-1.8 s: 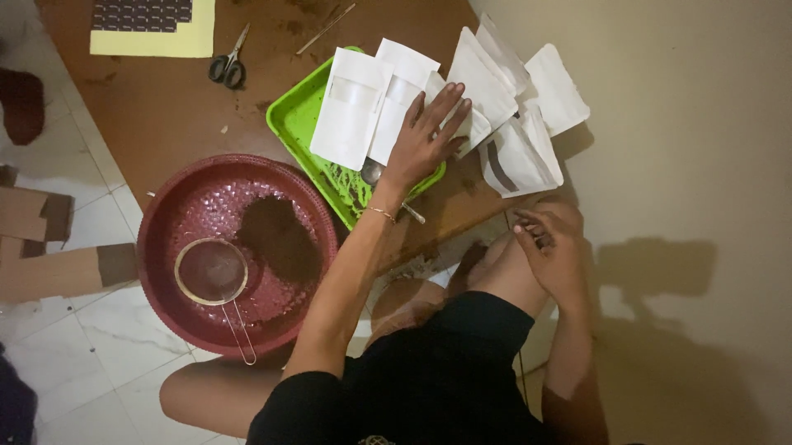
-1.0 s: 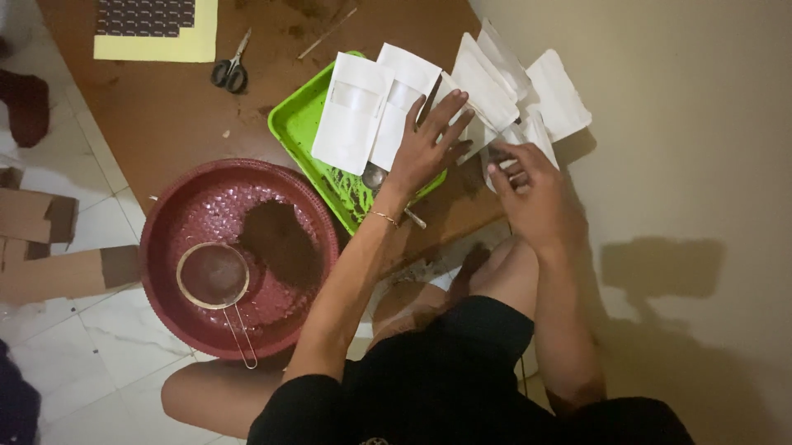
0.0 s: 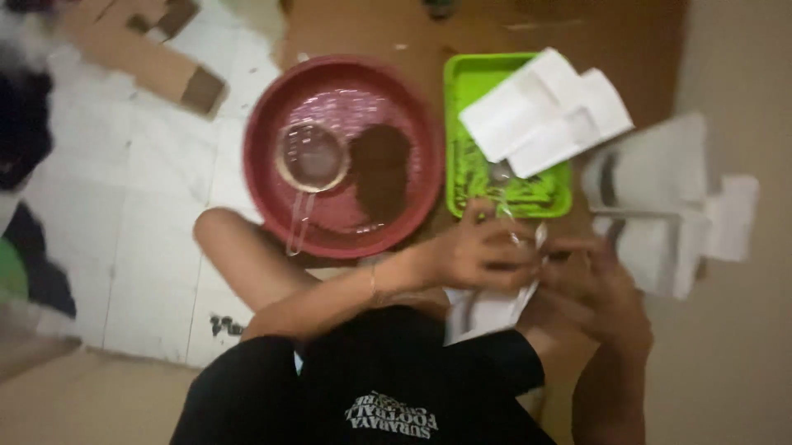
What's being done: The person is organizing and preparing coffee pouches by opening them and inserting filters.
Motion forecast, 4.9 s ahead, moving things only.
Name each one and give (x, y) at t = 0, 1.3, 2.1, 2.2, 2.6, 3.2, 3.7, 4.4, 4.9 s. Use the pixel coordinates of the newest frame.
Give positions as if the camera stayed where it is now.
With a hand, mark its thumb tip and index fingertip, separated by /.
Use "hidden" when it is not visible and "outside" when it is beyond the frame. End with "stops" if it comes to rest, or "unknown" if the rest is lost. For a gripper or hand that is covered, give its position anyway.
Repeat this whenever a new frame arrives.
white paper pouch with window: (493, 300) (347, 287) (362, 230) (375, 223) (402, 217) (376, 142) (365, 139) (369, 152) (356, 160)
left hand: (524, 272)/(528, 275) (317, 364)/(335, 252) (374, 233)/(373, 216) (383, 218)/(384, 209) (358, 191)/(375, 192) (353, 153)/(348, 121) (335, 144)/(335, 138) (337, 170)/(340, 169) (329, 169)/(331, 156)
right hand: (540, 294)/(540, 270) (397, 288)/(386, 280) (386, 293)/(388, 235) (387, 284)/(392, 229) (433, 251)/(423, 220) (404, 164)/(419, 157) (400, 144)/(399, 130) (411, 141)/(409, 128) (399, 151)/(396, 135)

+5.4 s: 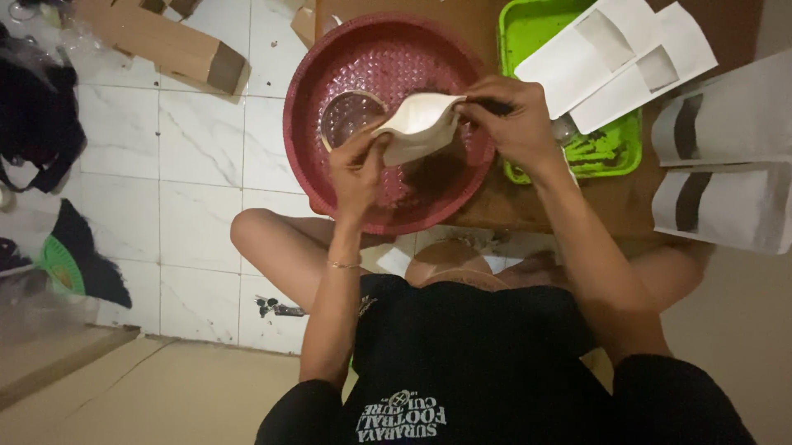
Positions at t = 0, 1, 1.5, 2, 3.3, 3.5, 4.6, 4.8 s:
white paper pouch with window: (420, 127) (421, 127) (435, 125) (422, 122) (416, 134) (416, 115) (387, 126) (388, 108)
left hand: (387, 140)/(390, 126) (391, 131)/(395, 119) (404, 123)/(411, 120) (388, 129)/(378, 108) (374, 127)/(382, 116) (359, 124)/(361, 100) (352, 122)/(364, 123) (348, 106)/(360, 126)
right hand: (459, 111)/(456, 97) (456, 110)/(452, 102) (466, 98)/(464, 95) (470, 100)/(471, 95) (455, 103)/(455, 98) (472, 95)/(473, 89) (470, 105)/(471, 93) (526, 127)/(527, 111)

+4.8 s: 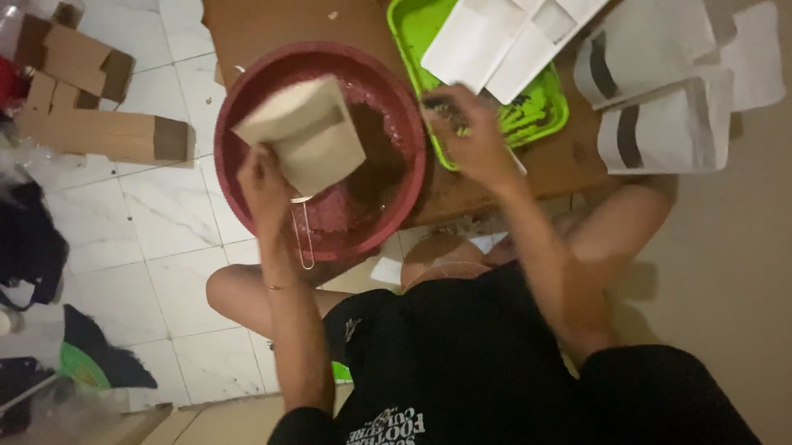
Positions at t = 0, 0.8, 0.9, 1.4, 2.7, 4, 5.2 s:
white paper pouch with window: (304, 136) (280, 162) (297, 164) (318, 165) (320, 128) (460, 24) (479, 22)
white paper pouch with window: (660, 130) (660, 130) (660, 130) (660, 130) (660, 130) (660, 130) (657, 160)
left hand: (263, 144)/(286, 158) (223, 153)/(241, 142) (247, 157)/(270, 149) (271, 165)/(282, 143) (289, 171)/(289, 162) outside (604, 173)/(648, 150)
right hand: (434, 117)/(430, 102) (510, 193)/(517, 177) (442, 186)/(446, 156) (361, 154)/(355, 149) (347, 154)/(351, 143) (644, 248)/(653, 243) (638, 218)/(663, 198)

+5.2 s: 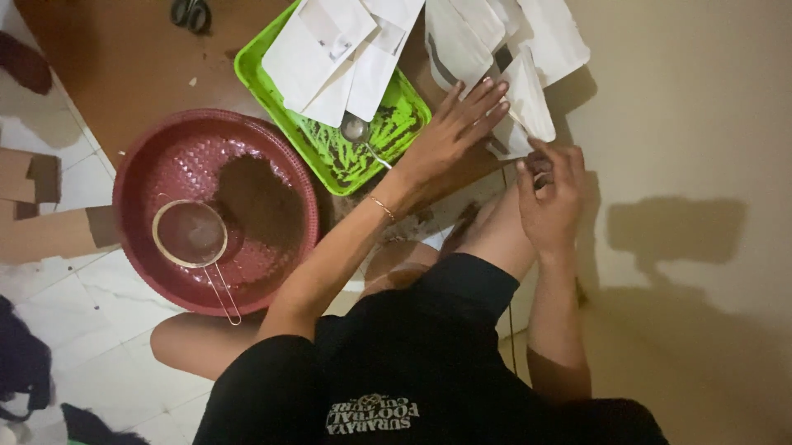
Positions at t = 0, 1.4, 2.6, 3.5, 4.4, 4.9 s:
white paper pouch with window: (517, 111) (489, 162) outside (310, 240) (216, 182) (204, 187)
left hand: (488, 138)/(510, 104) (486, 149)/(496, 141) outside (314, 259)/(313, 231) (201, 226)/(199, 203) (180, 203)/(179, 192)
right hand: (523, 171)/(532, 145) (516, 168)/(515, 158) (280, 403)/(264, 409) (293, 208)/(259, 187) (256, 155)/(242, 148) (233, 151)/(226, 146)

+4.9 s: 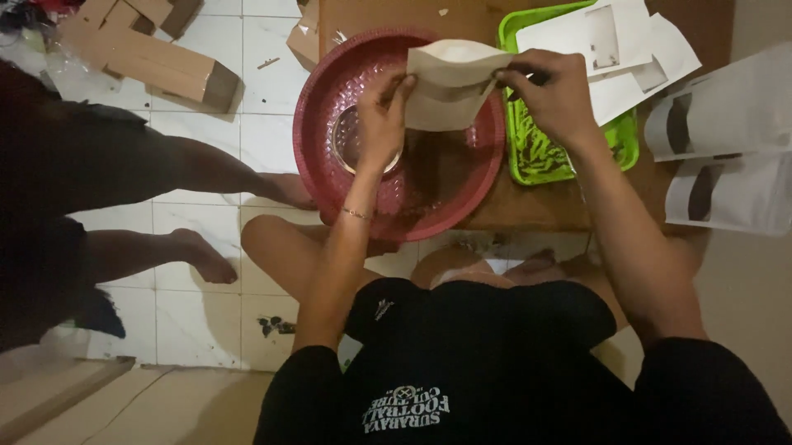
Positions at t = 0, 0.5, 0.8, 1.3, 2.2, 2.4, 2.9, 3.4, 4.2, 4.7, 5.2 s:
white paper pouch with window: (450, 85) (449, 99) (445, 102) (437, 114) (437, 110) (436, 109) (441, 123) (439, 110) (470, 98) (488, 127) (478, 152)
left hand: (414, 83)/(418, 73) (415, 107)/(418, 100) (411, 112)/(411, 104) (411, 119)/(411, 116) (400, 112)/(404, 119) (397, 114)/(400, 118) (396, 115)/(401, 117) (400, 110)/(406, 106) (386, 113)/(375, 94) (404, 160)/(393, 151) (439, 155)/(439, 119)
right hand: (501, 76)/(497, 68) (493, 88)/(486, 77) (489, 91)/(483, 82) (489, 101)/(484, 94) (477, 109)/(476, 100) (478, 108)/(479, 102) (484, 116)/(479, 105) (485, 111)/(481, 111) (508, 112)/(513, 115) (519, 155)/(522, 153) (497, 168)/(497, 160)

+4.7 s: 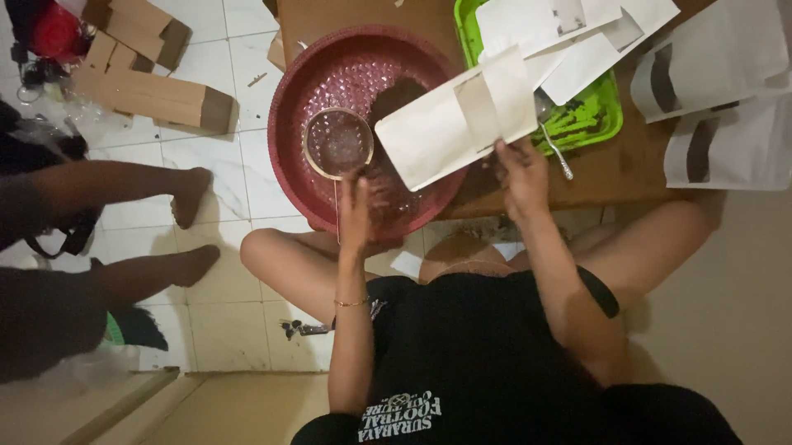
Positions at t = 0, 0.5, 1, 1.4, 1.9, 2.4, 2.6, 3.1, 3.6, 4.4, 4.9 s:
white paper pouch with window: (458, 119) (441, 158) (428, 157) (434, 159) (470, 90) (493, 74) (535, 50) (550, 58) stops
white paper pouch with window: (726, 148) (726, 148) (726, 148) (726, 148) (726, 148) (726, 148) (726, 148) (726, 148) (712, 159) (494, 225) (433, 243)
left hand: (372, 173)/(363, 161) (404, 165)/(395, 129) (390, 163)/(392, 155) (397, 163)/(397, 152) (330, 183)/(315, 166) (432, 226)/(428, 203) (451, 238)/(445, 213) (468, 242)/(461, 222) (496, 274)/(504, 250) (517, 267)/(511, 193) (466, 281)/(423, 206)
right hand: (498, 141)/(502, 137) (474, 162)/(471, 155) (456, 164)/(458, 164) (454, 169)/(456, 168) (496, 134)/(500, 130) (516, 124)/(510, 133) (540, 109)/(532, 119) (625, 185)/(644, 166) (736, 189)/(776, 185) (510, 246)/(515, 226) (437, 303)/(417, 226)

